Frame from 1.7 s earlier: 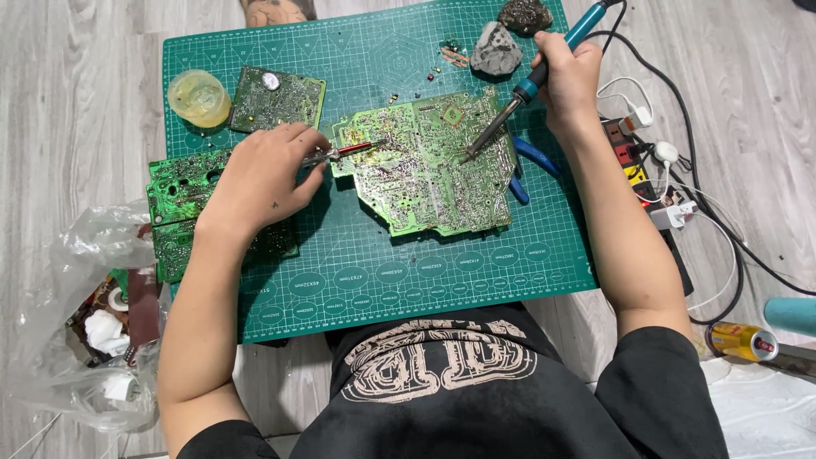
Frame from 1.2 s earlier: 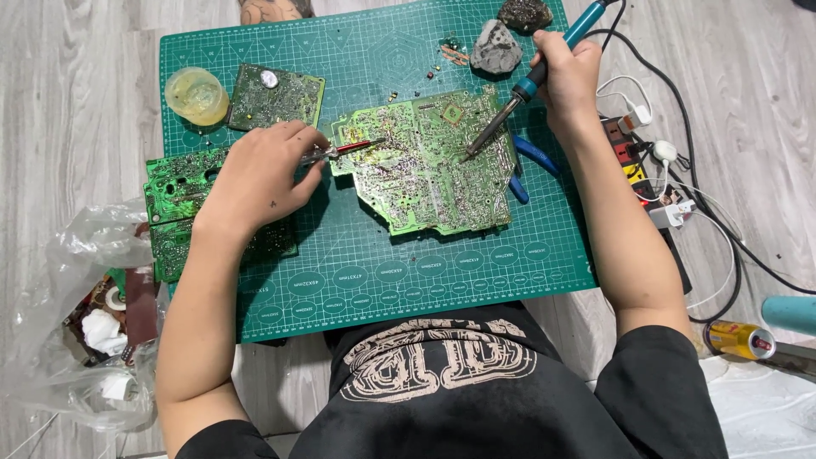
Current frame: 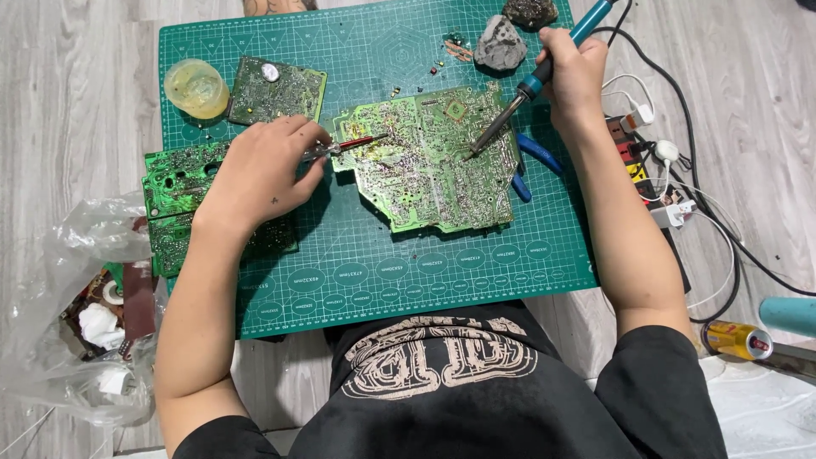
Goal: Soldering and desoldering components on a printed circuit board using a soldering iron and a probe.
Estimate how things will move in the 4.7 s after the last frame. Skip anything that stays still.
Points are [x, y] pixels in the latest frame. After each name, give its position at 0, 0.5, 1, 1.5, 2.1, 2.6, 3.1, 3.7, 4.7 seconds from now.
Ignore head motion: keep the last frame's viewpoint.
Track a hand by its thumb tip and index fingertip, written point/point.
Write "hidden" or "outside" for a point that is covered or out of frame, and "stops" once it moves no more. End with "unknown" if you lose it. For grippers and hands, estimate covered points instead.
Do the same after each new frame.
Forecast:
teal-handled soldering iron: [538, 78] [537, 77] [537, 79] [535, 79] [531, 79] [512, 86] [504, 92] stops
red probe with metal handle: [339, 147] [340, 147] [328, 133] [332, 124] [320, 126] [293, 117] [294, 95] [352, 138] [352, 139]
large light-green notched circuit board: [427, 159] [427, 159] [427, 159] [427, 159] [413, 165] [390, 171] stops
left hand: [318, 161]/[319, 138] [318, 161]/[320, 140] [309, 145]/[307, 128] [335, 190]/[319, 76] [322, 181]/[304, 71] [291, 183]/[283, 65] [318, 127]/[305, 75] [340, 147]/[341, 126] [340, 147]/[339, 128]
right hand: [550, 32]/[546, 60] [552, 28]/[546, 59] [549, 31]/[544, 61] [548, 30]/[543, 60] [545, 30]/[540, 57] [522, 38]/[521, 62] [510, 46]/[510, 69] stops

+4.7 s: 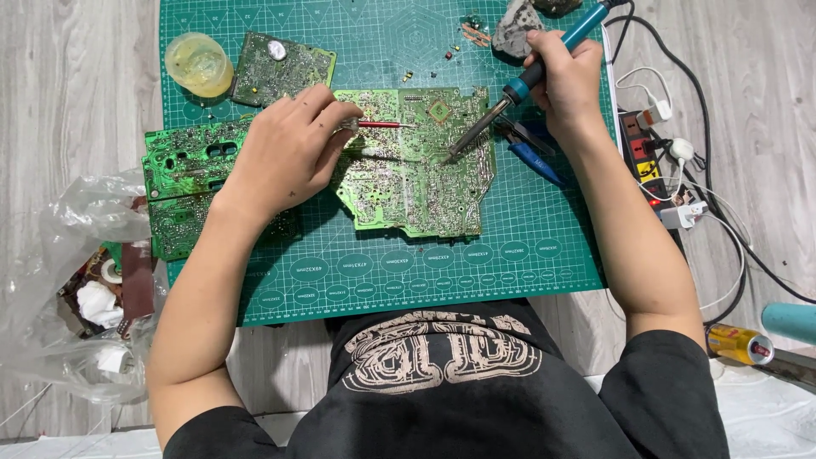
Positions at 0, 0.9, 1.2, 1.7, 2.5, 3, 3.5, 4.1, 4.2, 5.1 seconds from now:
red probe with metal handle: [362, 124] [362, 123] [362, 123] [362, 123] [361, 123] [361, 123] [362, 124] [389, 154] [393, 158] [396, 158]
left hand: [349, 131]/[349, 111] [349, 129]/[348, 112] [348, 130]/[349, 112] [347, 130]/[348, 113] [345, 127]/[352, 98] [346, 129]/[352, 101] [345, 128]/[353, 97] [375, 154]/[380, 143] [377, 158]/[384, 145] [383, 159]/[389, 147]
right hand: [536, 35]/[534, 56] [533, 35]/[532, 60] [530, 36]/[529, 62] [530, 37]/[531, 59] [533, 35]/[531, 58] [536, 36]/[533, 55] [538, 33]/[535, 61] [556, 24]/[550, 57] stops

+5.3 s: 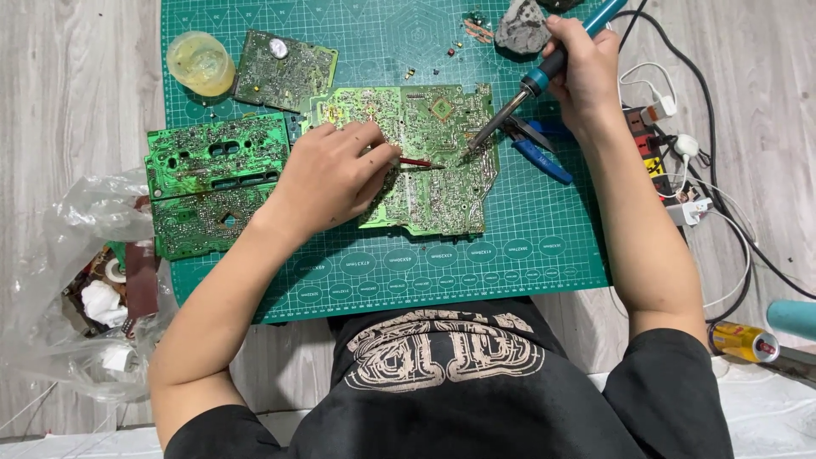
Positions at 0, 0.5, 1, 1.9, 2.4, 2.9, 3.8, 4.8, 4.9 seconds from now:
right hand: [558, 19]/[553, 53] [559, 19]/[555, 51] [556, 20]/[552, 54] [557, 20]/[555, 52] [557, 20]/[553, 51] [559, 17]/[553, 52] [543, 28]/[541, 57] stops

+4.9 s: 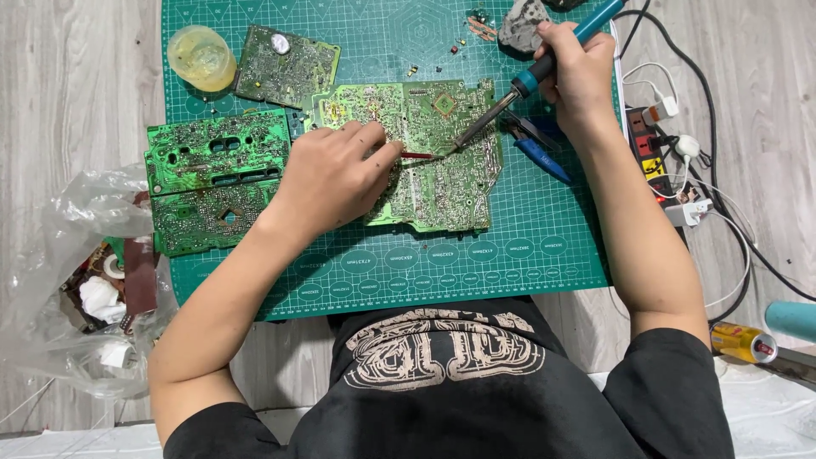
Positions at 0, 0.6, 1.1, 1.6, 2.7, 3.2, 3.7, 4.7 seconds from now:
red probe with metal handle: [403, 154] [401, 153] [401, 153] [406, 156] [405, 155] [400, 150] [397, 147] [381, 129]
left hand: [386, 152]/[390, 143] [385, 151]/[388, 142] [384, 152]/[389, 139] [389, 154]/[392, 144] [393, 153]/[390, 146] [385, 150]/[386, 140] [383, 144]/[384, 136] [367, 130]/[368, 120]

